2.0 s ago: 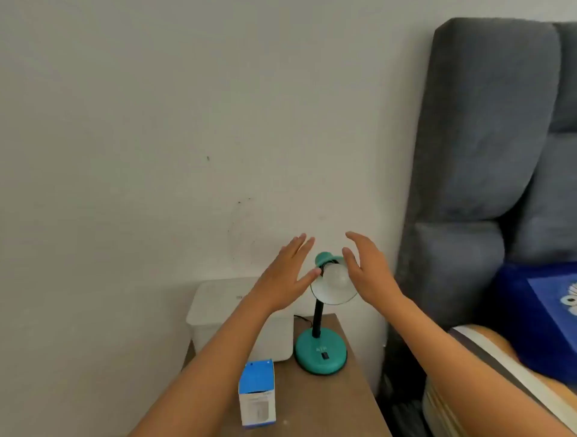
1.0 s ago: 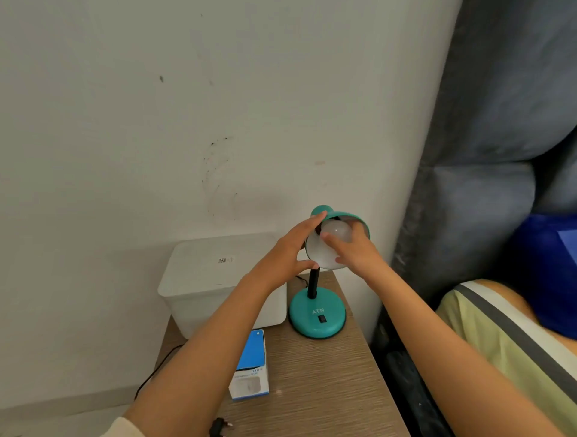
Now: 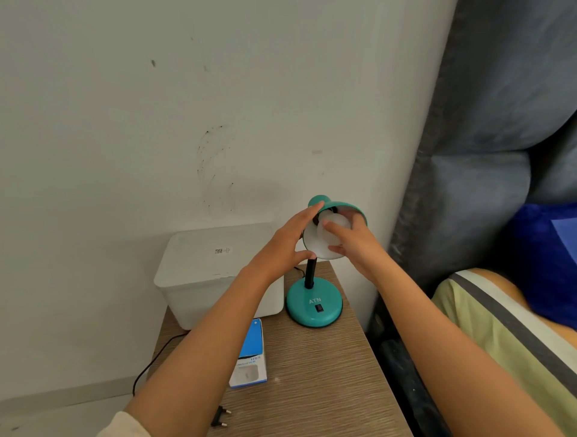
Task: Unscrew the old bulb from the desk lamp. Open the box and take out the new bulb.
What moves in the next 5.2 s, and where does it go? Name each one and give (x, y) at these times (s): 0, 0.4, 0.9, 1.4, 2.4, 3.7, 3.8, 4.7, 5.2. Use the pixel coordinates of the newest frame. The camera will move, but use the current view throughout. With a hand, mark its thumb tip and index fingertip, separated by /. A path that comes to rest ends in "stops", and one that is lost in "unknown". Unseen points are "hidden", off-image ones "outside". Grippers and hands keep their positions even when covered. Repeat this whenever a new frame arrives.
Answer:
white light bulb: (334, 226) (334, 225) (330, 225) (332, 224) (320, 345) (295, 359) stops
small blue and white cardboard box: (251, 355) (251, 355) (251, 355) (251, 355) (251, 355) (245, 362) (246, 366) (247, 369) (245, 372)
left hand: (317, 254)/(322, 201) (317, 253)/(322, 200) (319, 253)/(323, 200) (318, 255)/(321, 201) (265, 313)/(239, 285) (263, 373)/(238, 317) (264, 377)/(240, 317) (261, 381)/(225, 321) (263, 380)/(224, 322)
right hand: (323, 220)/(335, 207) (324, 218)/(340, 209) (319, 230)/(337, 206) (317, 225)/(338, 211) (310, 346)/(322, 330) (243, 322)/(242, 318) (244, 301)/(246, 302) (234, 360)/(231, 349) (236, 358)/(230, 338)

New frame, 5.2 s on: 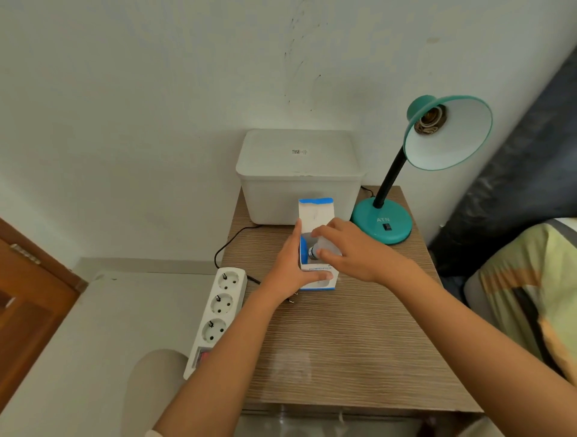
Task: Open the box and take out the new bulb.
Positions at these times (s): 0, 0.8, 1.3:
white light bulb: (325, 249) (363, 226) (346, 239)
left hand: (333, 273)/(298, 220) (328, 288)/(297, 227) (328, 287)/(298, 234)
right hand: (316, 247)/(308, 231) (351, 222)/(357, 212) (329, 247)/(340, 225)

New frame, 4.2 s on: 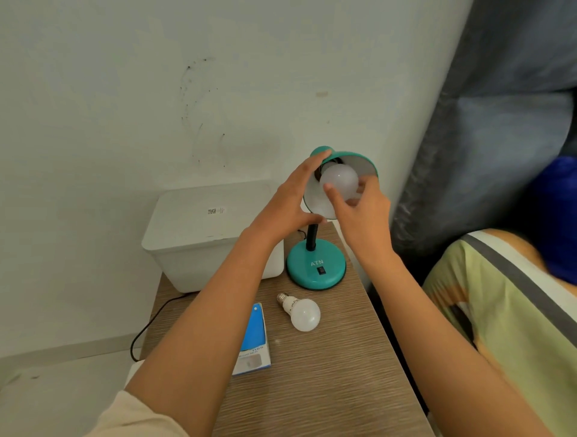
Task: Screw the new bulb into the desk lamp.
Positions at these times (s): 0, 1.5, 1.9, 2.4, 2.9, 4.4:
left hand: (329, 221)/(326, 153) (327, 221)/(325, 153) (326, 221)/(325, 152) (328, 222)/(327, 154) (329, 223)/(326, 153) (168, 217)/(161, 203)
right hand: (327, 183)/(352, 170) (332, 172)/(345, 175) (328, 177)/(346, 174) (319, 185)/(342, 158) (321, 185)/(339, 157) (254, 223)/(273, 209)

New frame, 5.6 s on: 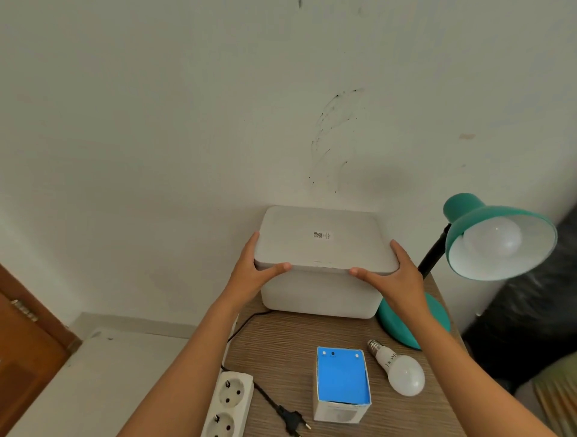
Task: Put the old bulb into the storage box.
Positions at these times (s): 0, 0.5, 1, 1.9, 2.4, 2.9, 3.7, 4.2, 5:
white light bulb: (400, 370) (400, 370) (400, 370) (400, 370) (400, 370) (400, 370) (400, 370) (397, 363) (337, 233)
white plastic storage box lid: (324, 238) (325, 237) (325, 235) (333, 264) outside outside outside stops
left hand: (293, 264)/(261, 230) (292, 265)/(264, 231) (295, 259)/(277, 226) (283, 350)/(243, 269) outside outside outside/(263, 383) (304, 264)/(254, 236) (300, 257)/(259, 229)
right hand: (349, 271)/(388, 237) (356, 269)/(390, 235) (356, 264)/(391, 232) (400, 351)/(457, 276) outside outside outside (386, 371)/(405, 343) (330, 246)/(339, 223)

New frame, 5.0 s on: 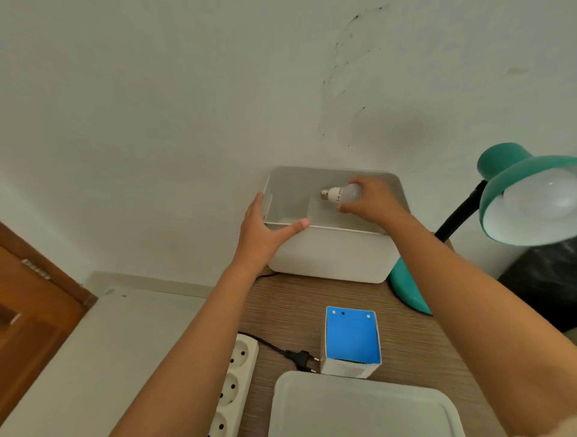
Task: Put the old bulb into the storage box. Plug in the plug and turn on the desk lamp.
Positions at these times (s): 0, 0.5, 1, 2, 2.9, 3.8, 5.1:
white plastic storage box lid: (365, 413) (365, 413) (365, 413) outside (333, 224) (330, 201) (329, 202)
left hand: (305, 220)/(260, 189) (304, 222)/(259, 191) (300, 264)/(276, 244) outside/(268, 425) (289, 224)/(267, 201) (294, 192)/(269, 176) (245, 391)/(230, 360)
right hand: (338, 208)/(348, 184) (337, 199)/(346, 176) (408, 267)/(420, 243) outside (401, 236)/(412, 230) (381, 201)/(395, 197) (278, 363)/(282, 331)

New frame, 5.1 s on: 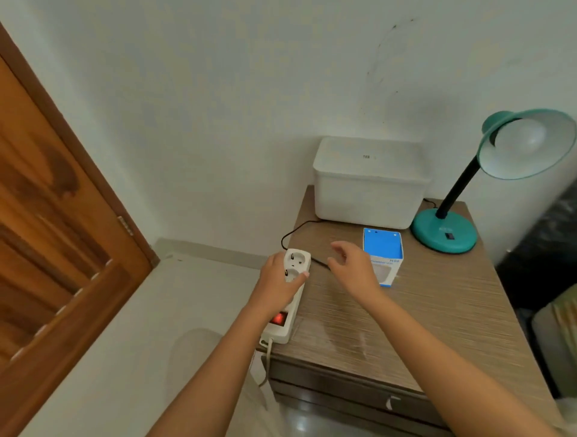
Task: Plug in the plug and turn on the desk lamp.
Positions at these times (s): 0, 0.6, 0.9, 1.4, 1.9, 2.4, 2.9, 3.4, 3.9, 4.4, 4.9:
black power plug with cord: hidden (329, 263) (313, 242) (297, 257) (296, 258) (293, 263) stops
left hand: (307, 271)/(295, 258) (303, 284)/(286, 266) (301, 283)/(284, 263) (302, 283)/(287, 265) (301, 284)/(287, 265) (302, 284)/(286, 265) (290, 266)/(280, 258) (435, 196)/(413, 182) (474, 250)/(438, 213) (469, 248)/(426, 215) (464, 247)/(426, 216)
right hand: (329, 258)/(331, 242) (328, 262)/(322, 258) (313, 229)/(313, 222) (298, 249)/(297, 242) (296, 247)/(297, 244) (291, 256)/(291, 252) (305, 237)/(299, 235) (454, 210)/(454, 200) (467, 226)/(471, 222) (441, 231)/(458, 215) (441, 232)/(457, 216)

